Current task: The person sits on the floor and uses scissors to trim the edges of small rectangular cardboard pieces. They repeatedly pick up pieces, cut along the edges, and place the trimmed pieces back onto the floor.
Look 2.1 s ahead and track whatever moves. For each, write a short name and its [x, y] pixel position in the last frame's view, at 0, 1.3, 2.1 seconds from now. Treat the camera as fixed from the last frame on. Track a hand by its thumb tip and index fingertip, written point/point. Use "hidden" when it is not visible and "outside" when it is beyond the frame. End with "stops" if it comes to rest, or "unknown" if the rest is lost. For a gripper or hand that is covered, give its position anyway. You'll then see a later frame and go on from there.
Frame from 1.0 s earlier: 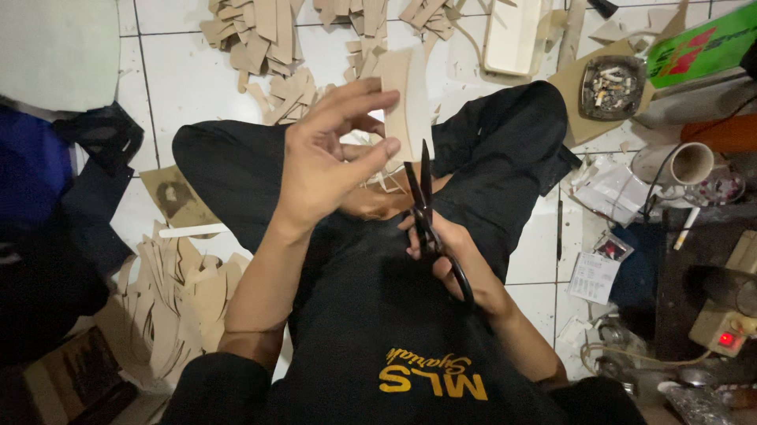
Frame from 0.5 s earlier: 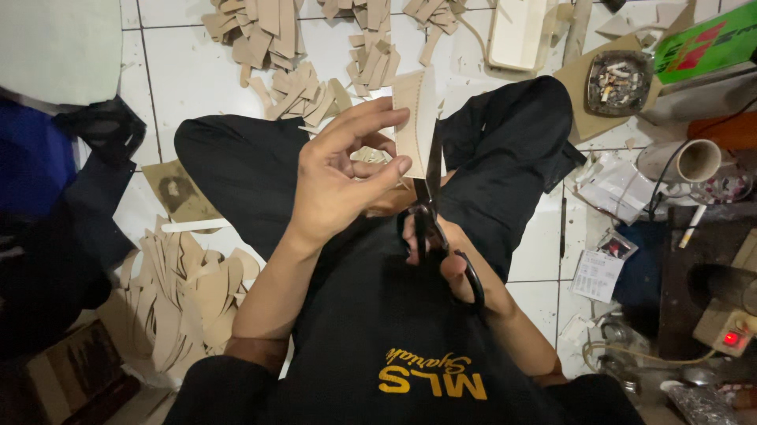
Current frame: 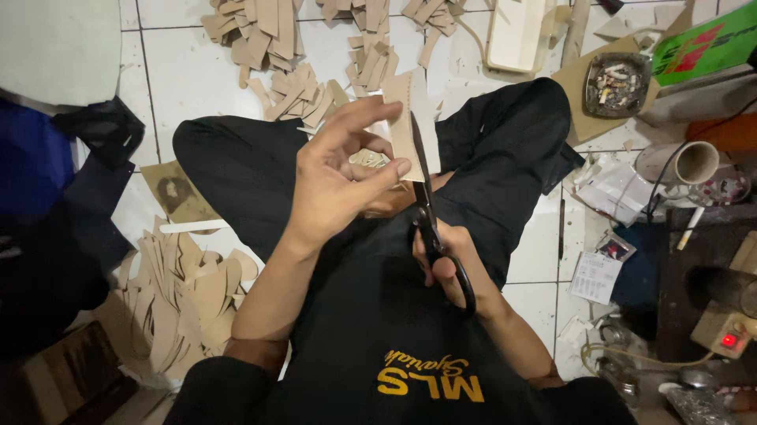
black scissors: [429, 220] [422, 210] [415, 204]
small tan cardboard piece: [405, 128] [427, 173] [382, 164]
left hand: [405, 164]/[393, 113] [419, 171]/[411, 139] [393, 164]/[389, 170]
right hand: [448, 269]/[424, 261] [438, 237]/[405, 241] [431, 248]/[401, 223]

